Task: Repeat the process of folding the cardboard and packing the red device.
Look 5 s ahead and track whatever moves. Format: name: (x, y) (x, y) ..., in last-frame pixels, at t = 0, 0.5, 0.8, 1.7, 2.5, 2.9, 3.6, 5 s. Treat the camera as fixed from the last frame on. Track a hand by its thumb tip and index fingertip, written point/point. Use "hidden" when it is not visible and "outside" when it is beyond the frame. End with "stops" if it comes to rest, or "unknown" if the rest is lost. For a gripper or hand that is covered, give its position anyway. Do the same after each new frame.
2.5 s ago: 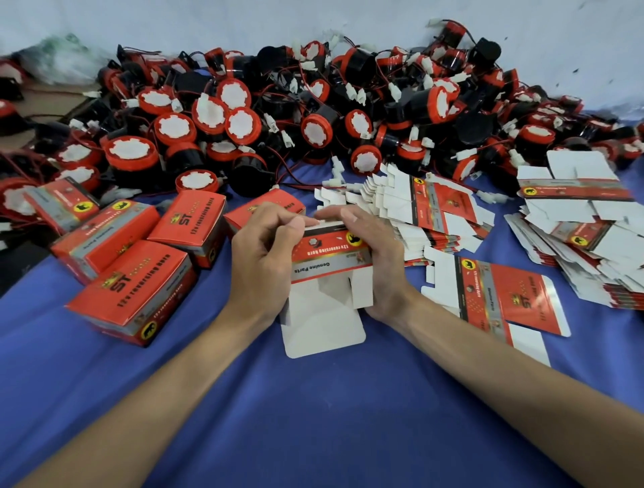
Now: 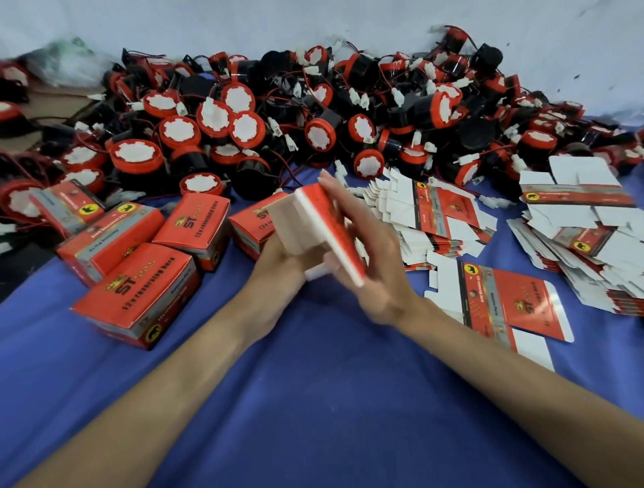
red cardboard horn box: (317, 233) (348, 232) (345, 253) (345, 248) (347, 251) (346, 251) (346, 253) (342, 254)
red and black wired horn: (360, 129) (360, 129) (360, 129) (354, 128) (398, 189) (437, 152) (372, 179) (331, 254)
left hand: (352, 255)/(345, 226) (337, 257)/(322, 197) (344, 284)/(334, 228) (342, 280)/(336, 224) (346, 282)/(338, 223) (344, 281)/(338, 225) (347, 281)/(340, 221) (352, 288)/(343, 221)
right hand: (321, 247)/(316, 184) (380, 229)/(389, 234) (415, 130)/(339, 184) (345, 149)/(344, 125) (382, 153)/(363, 164) (438, 88)/(427, 106) (355, 164)/(360, 125) (326, 214)/(367, 234)

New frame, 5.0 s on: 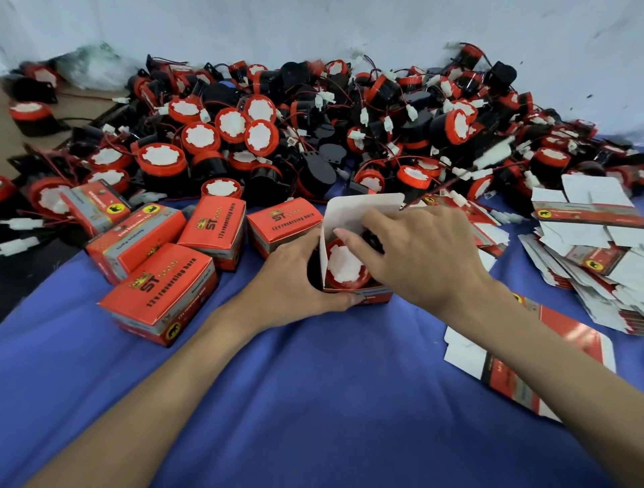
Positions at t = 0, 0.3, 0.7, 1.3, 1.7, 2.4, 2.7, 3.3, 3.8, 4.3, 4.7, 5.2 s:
red cardboard horn box: (357, 262) (354, 261) (354, 263) (367, 264) (369, 261) (363, 248) (365, 248) (367, 255) stops
red and black wired horn: (348, 262) (346, 265) (346, 264) (358, 268) (362, 267) (353, 262) (351, 258) hidden hidden (362, 269) (365, 269) (368, 270)
left hand: (367, 296)/(359, 230) (362, 295)/(357, 235) (362, 259)/(357, 235) (372, 271)/(358, 241) (375, 273)/(355, 243) (376, 281)/(357, 247) (373, 288)/(361, 251) (374, 298)/(360, 268) (383, 287)/(372, 255) (385, 287)/(368, 253) (376, 301)/(366, 256) (375, 306)/(368, 257)
right hand: (345, 223)/(383, 243) (342, 233)/(365, 254) (351, 242)/(375, 265) (400, 228)/(411, 239) (426, 194)/(437, 216) (345, 257)/(328, 236) (339, 259)/(326, 242) (337, 271)/(321, 244) (333, 227)/(338, 241) (336, 269)/(336, 270) (324, 268)/(319, 274) (343, 275)/(342, 288)

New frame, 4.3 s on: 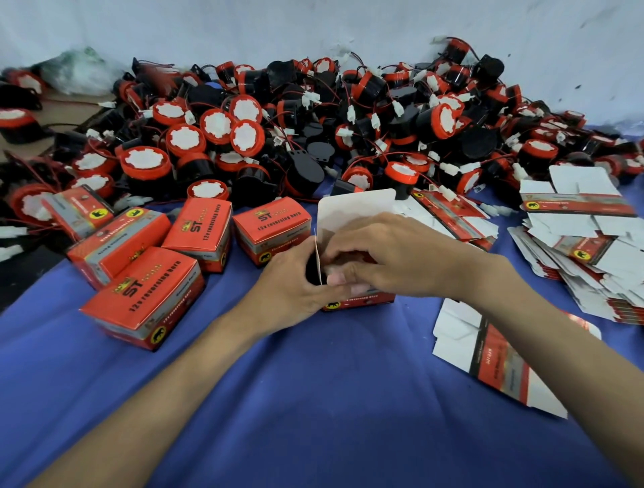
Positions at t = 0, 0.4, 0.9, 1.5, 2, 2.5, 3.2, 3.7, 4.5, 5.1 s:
red cardboard horn box: (356, 256) (353, 249) (355, 254) (356, 265) (351, 274) (347, 272) (349, 274) (352, 274) (239, 255) (258, 260)
red cardboard horn box: (503, 358) (503, 358) (503, 358) (503, 358) (503, 358) (503, 358) (503, 358) (503, 358) (506, 349) (418, 326)
left hand: (370, 284)/(354, 250) (362, 298)/(352, 254) (361, 303)/(354, 254) (353, 245)/(351, 245) (347, 256)/(349, 242) (357, 278)/(351, 238) (345, 273)/(353, 244) (348, 280)/(352, 255) (298, 279)/(295, 277) (378, 314)/(397, 285)
right hand: (321, 267)/(322, 268) (309, 267)/(305, 273) (329, 273)/(329, 286) (387, 216)/(374, 207) (377, 251)/(379, 238) (366, 274)/(360, 244) (375, 276)/(368, 251) (367, 286)/(372, 256) (463, 328)/(482, 286) (410, 235)/(405, 247)

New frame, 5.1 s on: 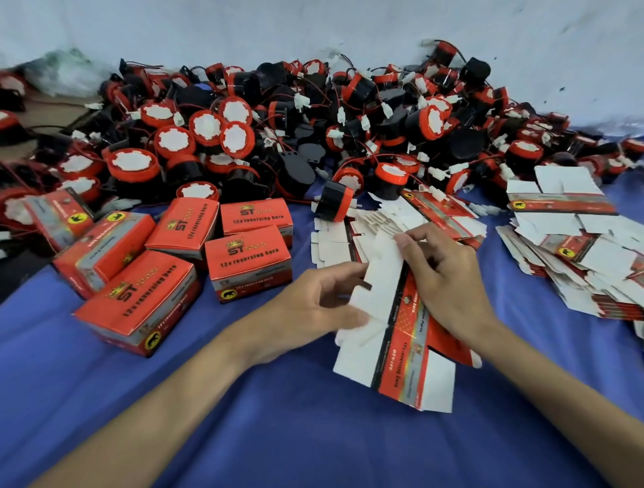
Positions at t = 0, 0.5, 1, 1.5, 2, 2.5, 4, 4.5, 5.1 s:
red cardboard horn box: (408, 324) (409, 341) (394, 337) (384, 317) (379, 306) (370, 312) (383, 314) (374, 309) (365, 307)
left hand: (369, 314)/(388, 284) (373, 325)/(407, 315) (367, 342)/(373, 326) (360, 298)/(378, 296) (346, 289)/(338, 255) (347, 295)/(357, 273) (345, 278)/(367, 256) (359, 265)/(365, 246) (362, 274)/(359, 257)
right hand: (400, 235)/(396, 246) (382, 240)/(399, 281) (393, 239)/(404, 274) (380, 266)/(371, 230) (364, 313)/(371, 220) (341, 346)/(337, 244) (364, 308)/(371, 283) (364, 298)/(364, 278) (347, 321)/(367, 250)

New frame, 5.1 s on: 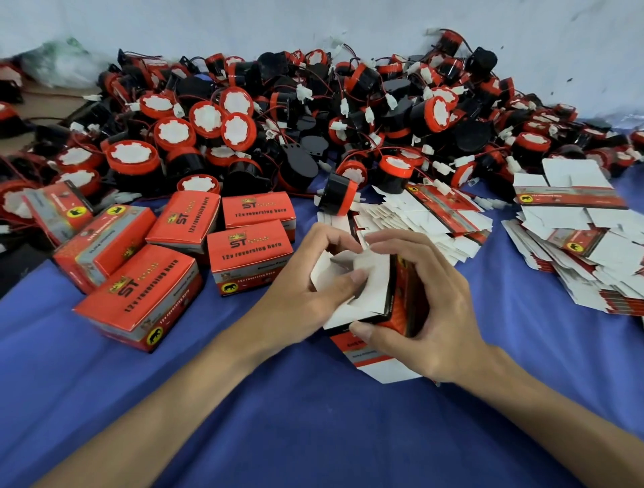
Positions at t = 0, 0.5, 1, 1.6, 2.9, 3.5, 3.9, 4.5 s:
red cardboard horn box: (374, 304) (372, 312) (374, 313) (373, 311) (368, 314) (367, 319) (367, 317) (369, 323)
left hand: (367, 269)/(364, 252) (355, 271)/(362, 272) (337, 267)/(363, 262) (342, 258)/(361, 263) (369, 248)/(360, 281) (362, 287)/(361, 274) (383, 264)/(380, 258) (372, 297)/(394, 258)
right hand: (352, 316)/(372, 245) (349, 316)/(359, 257) (350, 312)/(359, 260) (350, 309)/(362, 263) (349, 309)/(331, 289) (356, 309)/(344, 293) (355, 311)/(343, 297) (365, 326)/(354, 303)

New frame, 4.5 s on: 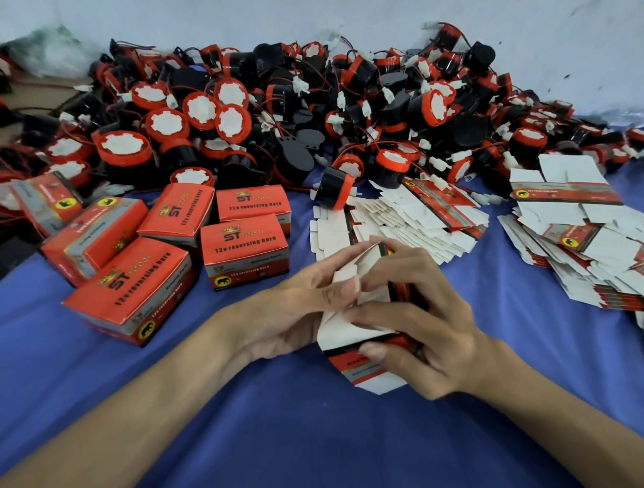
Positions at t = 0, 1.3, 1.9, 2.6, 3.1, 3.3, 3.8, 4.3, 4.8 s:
red cardboard horn box: (364, 317) (364, 251) (371, 254) (357, 258) (370, 256) (364, 254) (361, 255) (363, 252) (376, 238)
left hand: (367, 290)/(390, 252) (359, 282)/(333, 196) (378, 273)/(355, 202) (365, 262)/(351, 222) (370, 266)/(356, 214) (365, 266)/(352, 211) (364, 259)/(350, 215) (374, 275)/(342, 198) (370, 277)/(338, 188)
right hand: (360, 320)/(349, 297) (371, 274)/(370, 215) (367, 266)/(373, 217) (376, 268)/(367, 218) (381, 273)/(374, 224) (372, 269)/(370, 226) (374, 269)/(376, 219) (391, 267)/(377, 202) (363, 266)/(381, 204)

